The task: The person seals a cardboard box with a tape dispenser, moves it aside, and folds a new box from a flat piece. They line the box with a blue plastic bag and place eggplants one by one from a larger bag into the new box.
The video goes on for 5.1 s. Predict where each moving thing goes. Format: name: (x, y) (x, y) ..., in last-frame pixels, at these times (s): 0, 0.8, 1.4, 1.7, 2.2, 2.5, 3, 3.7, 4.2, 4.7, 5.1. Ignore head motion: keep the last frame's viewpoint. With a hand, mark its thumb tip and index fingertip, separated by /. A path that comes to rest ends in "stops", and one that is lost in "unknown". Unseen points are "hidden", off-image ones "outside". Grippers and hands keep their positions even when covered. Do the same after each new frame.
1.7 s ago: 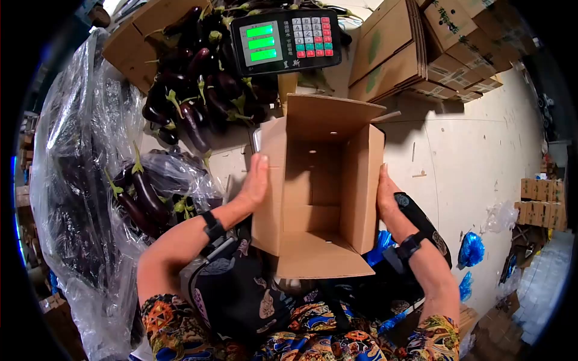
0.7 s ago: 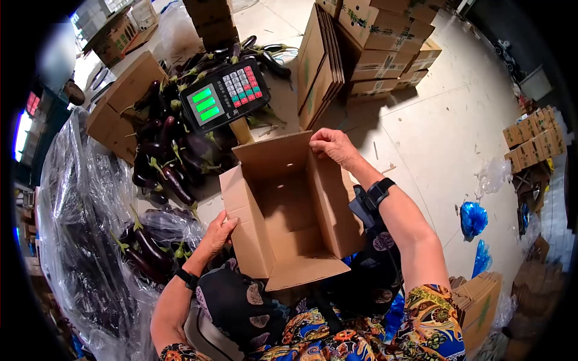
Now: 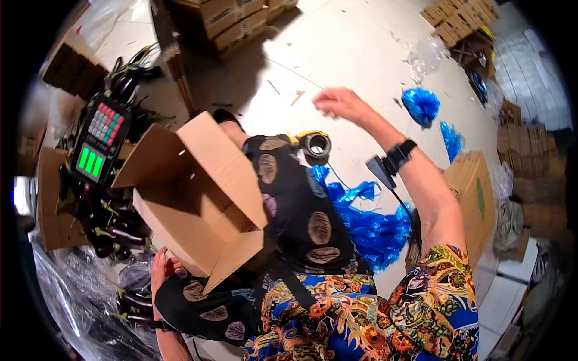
blue plastic bag: (361, 221) (351, 211) (364, 209) (367, 214) (412, 232) (418, 222) (432, 220) (405, 217) (405, 223) (217, 288) (139, 282)
left hand: (163, 254)/(166, 248) (161, 284)/(159, 277) (137, 252)/(131, 230) (259, 260)/(265, 237) (358, 231)/(360, 197) (370, 225)/(361, 179) (400, 228)/(398, 211) (375, 217)/(374, 214) (359, 221)/(358, 223) (102, 271)/(105, 249) (75, 266)/(75, 261)
right hand: (316, 107)/(315, 106) (345, 213)/(348, 210) (364, 188)/(368, 188) (373, 194)/(377, 197) (390, 172)/(385, 177) (404, 164)/(396, 167) (424, 154)/(419, 157) (411, 163)/(407, 162) (418, 160)/(412, 160) (346, 226)/(345, 192) (264, 246)/(251, 241)

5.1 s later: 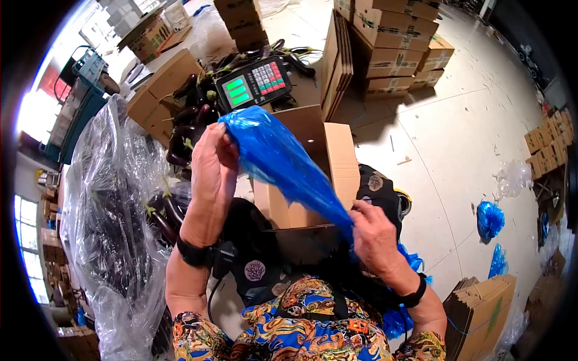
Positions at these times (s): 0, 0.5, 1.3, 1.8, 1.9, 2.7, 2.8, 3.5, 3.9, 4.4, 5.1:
blue plastic bag: (287, 167) (337, 186) (327, 187) (310, 206) (308, 201) (308, 150) (309, 153) (301, 154) (298, 156) (293, 177) (293, 172)
left hand: (219, 122)/(221, 120) (267, 151)/(264, 150) (290, 158)/(293, 156) (213, 163)/(214, 165) (209, 155)/(211, 161) (238, 133)/(237, 140) (239, 142)/(236, 149) (250, 179)/(255, 155) (271, 201)/(275, 154) (259, 253)/(263, 246) (225, 191)/(229, 180)
right hand: (357, 223)/(354, 213) (389, 192)/(386, 196) (351, 192)/(354, 182) (421, 158)/(416, 152) (419, 156)/(416, 154) (379, 128)/(381, 136) (378, 136)/(381, 143) (342, 198)/(332, 162) (331, 169)/(327, 164) (341, 246)/(345, 241) (360, 198)/(362, 189)

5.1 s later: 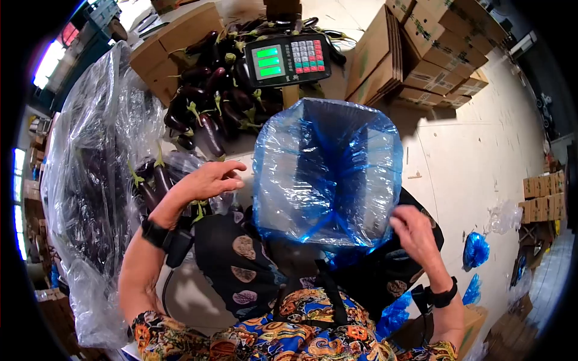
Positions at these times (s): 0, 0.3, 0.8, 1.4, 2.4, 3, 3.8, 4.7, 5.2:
open cardboard box: (327, 176) (317, 176) (313, 183) (332, 179) (326, 184) (326, 180) (332, 185) (335, 185) (323, 181)
blue plastic bag: (327, 176) (320, 176) (318, 183) (335, 179) (329, 184) (328, 181) (333, 186) (336, 186) (324, 182)
long purple eggplant: (149, 199) (149, 199) (149, 199) (153, 201) (181, 193) (202, 189) (199, 166) (192, 103) hidden
left hand: (242, 184)/(246, 168) (255, 188)/(258, 177) (256, 212)/(258, 215) (159, 203)/(156, 202) (180, 208)/(187, 189) (198, 203)/(208, 190) (183, 173)/(207, 166) (176, 115)/(182, 105) (197, 230)/(191, 219)
right hand: (393, 223)/(395, 212) (357, 197)/(378, 175) (361, 215)/(372, 196) (335, 216)/(331, 204) (309, 208)/(308, 205) (299, 199)/(295, 192) (303, 209)/(300, 199) (314, 207)/(312, 202) (296, 195)/(293, 189)

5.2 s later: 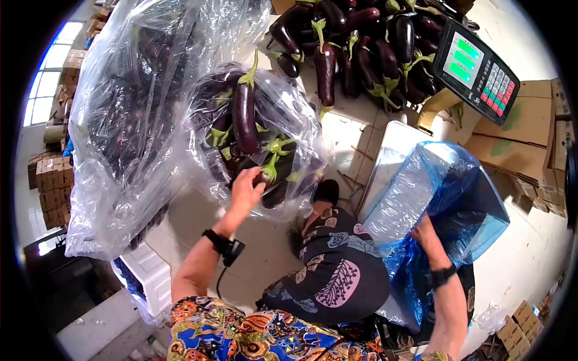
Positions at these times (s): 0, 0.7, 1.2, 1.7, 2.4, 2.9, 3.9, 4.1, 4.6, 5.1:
dark glossy eggplant: (280, 170) (278, 180) (241, 177) (271, 220) hidden hidden hidden hidden (285, 225) (285, 225)
long purple eggplant: (245, 117) (245, 117) (245, 117) (245, 117) (245, 117) (262, 134) (466, 311) (446, 316) (413, 240) (406, 236)
left hand: (262, 184)/(259, 168) (285, 164)/(289, 153) (223, 98)/(232, 114) (289, 181)/(282, 180) (316, 179)/(316, 169) (259, 124)/(261, 116) (361, 178)/(370, 171) (321, 170)/(330, 166) (307, 208)/(311, 203) (260, 195)/(262, 186)
right hand: (398, 218)/(397, 207) (412, 243)/(416, 230) (422, 250)/(424, 236) (418, 256)/(420, 243) (343, 216)/(341, 199) (345, 205)/(339, 187) (461, 342)/(464, 280) (446, 329)/(446, 295) (407, 229)/(411, 216) (392, 223)/(391, 214)

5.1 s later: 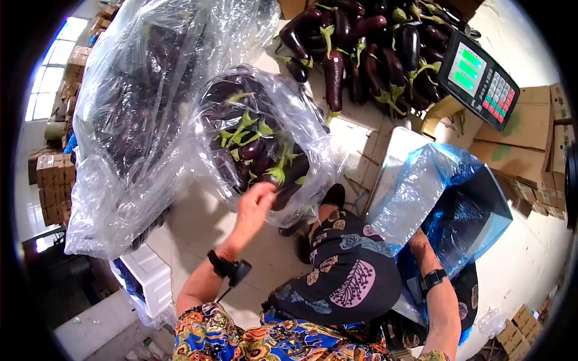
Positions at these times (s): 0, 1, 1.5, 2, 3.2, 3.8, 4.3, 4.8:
open cardboard box: (438, 226) (435, 238) (433, 228) stops
blue plastic bag: (438, 226) (435, 238) (433, 228) stops
long purple eggplant: (408, 237) (395, 231) hidden hidden hidden (453, 282) hidden hidden
plump purple eggplant: (267, 183) (267, 183) (267, 183) (267, 183) (295, 183) (472, 279) (424, 239) (415, 231)
purple eggplant: hidden hidden hidden hidden hidden hidden (243, 176) (238, 166)
left hand: (271, 196)/(272, 187) (384, 218)/(383, 208) (284, 193)/(287, 181) (228, 183)/(221, 169) (256, 122)/(296, 123) (483, 236)/(466, 219) (298, 206)/(301, 202) (253, 172)/(232, 169)
right hand: (396, 226)/(395, 217) (397, 225)/(401, 222) (387, 234)/(392, 223) (395, 236)/(392, 225) (436, 237)/(433, 226) (477, 296)/(471, 244) (415, 235)/(421, 226) (407, 232)/(413, 228)

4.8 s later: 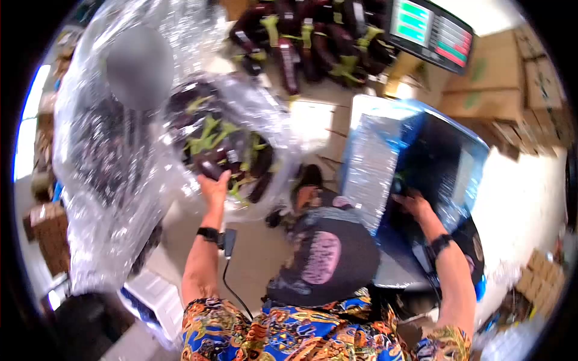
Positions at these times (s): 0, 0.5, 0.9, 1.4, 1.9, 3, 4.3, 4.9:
purple eggplant: (210, 168) (222, 168) (247, 207) (262, 233) (268, 238) stops
scarred purple eggplant: (259, 188) (259, 188) (259, 188) (259, 188) (262, 186) (236, 217) hidden hidden
left hand: (227, 171)/(207, 173) (234, 183)/(219, 172) (257, 223)/(232, 199) (257, 243)/(253, 226) (262, 197)/(251, 186) (227, 258)/(233, 218) (292, 149)/(286, 132) (243, 132)/(241, 128)
right hand: (391, 196)/(397, 192) (399, 199)/(400, 196) (395, 201)/(395, 195) (396, 194)/(395, 191) (385, 196)/(382, 190) (395, 194)/(390, 188) (294, 153)/(316, 117) (298, 142)/(297, 136)

